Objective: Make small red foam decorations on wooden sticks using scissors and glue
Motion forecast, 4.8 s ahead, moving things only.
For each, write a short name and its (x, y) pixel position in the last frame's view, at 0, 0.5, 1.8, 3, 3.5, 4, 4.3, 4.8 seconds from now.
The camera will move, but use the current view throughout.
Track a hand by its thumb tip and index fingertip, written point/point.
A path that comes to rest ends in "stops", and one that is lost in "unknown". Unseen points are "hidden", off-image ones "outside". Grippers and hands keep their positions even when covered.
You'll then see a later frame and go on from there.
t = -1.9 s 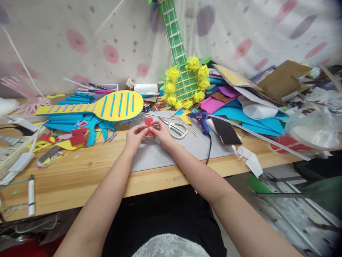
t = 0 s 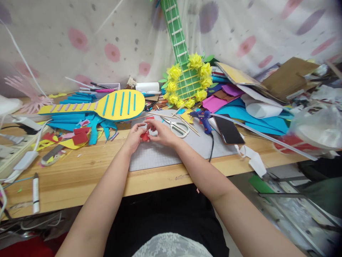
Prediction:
left hand: (147, 130)/(146, 125) (147, 130)/(144, 124) (147, 131)/(147, 127) (147, 127)/(140, 126) (149, 126)/(142, 126) (145, 125)/(139, 125) stops
right hand: (150, 137)/(143, 123) (151, 137)/(143, 125) (152, 135)/(145, 124) (150, 128)/(152, 121) (150, 128)/(150, 121) (147, 132)/(143, 121) (148, 132)/(144, 120) (147, 126)/(150, 121)

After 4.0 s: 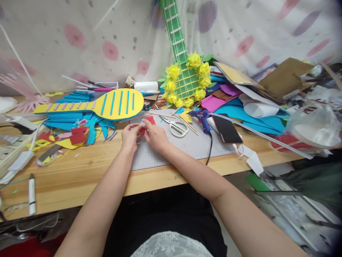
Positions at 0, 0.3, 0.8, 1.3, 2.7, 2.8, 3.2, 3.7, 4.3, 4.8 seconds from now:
small red foam piece on a short wooden stick: (142, 131) (142, 131) (144, 130) (144, 130) (146, 129) (146, 129) (146, 128) (146, 128) (149, 131) (149, 130)
left hand: (143, 125)/(138, 125) (143, 124)/(137, 125) (144, 123)/(136, 124) (143, 123)/(138, 124) (144, 124)/(136, 123) (144, 124)/(137, 123) (144, 124)/(140, 122) (144, 125)/(140, 121) (149, 135)/(150, 130) (150, 133)/(149, 128)
right hand: (146, 131)/(142, 121) (147, 131)/(142, 119) (145, 126)/(149, 120) (146, 126)/(150, 121) (146, 128)/(148, 122) (147, 128)/(148, 122) (147, 128)/(149, 123) (145, 127)/(149, 122) (151, 133)/(149, 128) (149, 129)/(148, 124)

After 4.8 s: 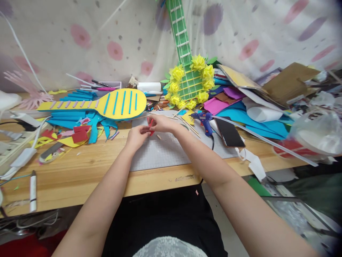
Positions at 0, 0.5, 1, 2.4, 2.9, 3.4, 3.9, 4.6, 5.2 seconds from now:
left hand: (152, 134)/(152, 129) (151, 129)/(142, 126) (151, 130)/(143, 127) (150, 130)/(142, 128) (148, 128)/(142, 126) (149, 127)/(141, 127) (147, 125)/(140, 125) (150, 127)/(144, 125) (152, 126)/(148, 123)
right hand: (151, 130)/(150, 125) (149, 126)/(153, 120) (150, 127)/(155, 119) (153, 129)/(148, 113) (151, 129)/(145, 115) (153, 124)/(156, 109) (150, 128)/(151, 112) (151, 122)/(154, 119) (150, 123)/(154, 119)

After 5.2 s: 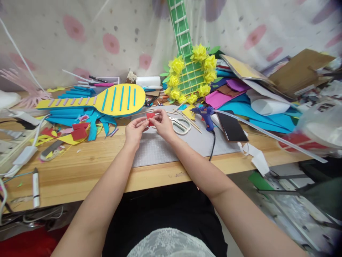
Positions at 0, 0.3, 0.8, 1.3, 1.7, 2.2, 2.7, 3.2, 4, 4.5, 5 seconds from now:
left hand: (150, 122)/(146, 118) (150, 121)/(146, 118) (151, 122)/(147, 116) (150, 122)/(146, 118) (150, 123)/(145, 120) (150, 124)/(139, 122) (146, 122)/(135, 123) (145, 120)/(135, 123) (145, 120)/(139, 122) (141, 120)/(132, 122) (145, 121)/(135, 122)
right hand: (149, 119)/(153, 114) (151, 115)/(153, 115) (150, 119)/(153, 114) (150, 121)/(151, 114) (150, 121)/(152, 114) (149, 120)/(152, 114) (146, 122)/(152, 115) (143, 126)/(151, 115) (146, 124)/(154, 118) (148, 129)/(151, 119) (147, 123)/(152, 118)

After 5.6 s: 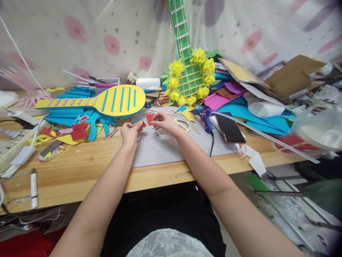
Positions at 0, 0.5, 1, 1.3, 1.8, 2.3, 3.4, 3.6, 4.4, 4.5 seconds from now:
blue hot glue gun: (205, 115) (205, 115) (204, 113) (212, 108) (203, 97) (159, 111) (154, 111) stops
left hand: (142, 121)/(131, 125) (139, 121)/(129, 126) (138, 122)/(129, 126) (138, 122)/(129, 125) stops
right hand: (149, 123)/(153, 120) (194, 131)/(204, 135) (198, 118)/(203, 117) (206, 111)/(205, 111) (198, 100)/(198, 101) (155, 116)/(161, 123) (151, 117)/(155, 118) (151, 118)/(155, 118) stops

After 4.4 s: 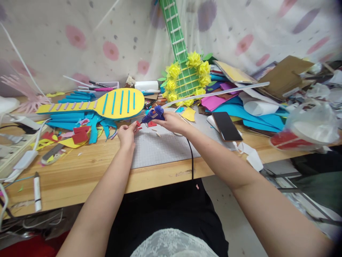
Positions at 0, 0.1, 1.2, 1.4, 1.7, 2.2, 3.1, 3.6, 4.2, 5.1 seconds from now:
blue hot glue gun: (154, 114) (155, 114) (154, 113) (153, 113) (152, 112) (205, 106) (201, 116) stops
right hand: (153, 121)/(155, 118) (152, 121)/(155, 118) (152, 120)/(155, 116) (151, 119)/(153, 116) (150, 118)/(153, 115) (198, 108)/(198, 112) (172, 126)/(177, 129) (137, 129)/(143, 120) (137, 128)/(144, 120) (138, 127)/(144, 121)

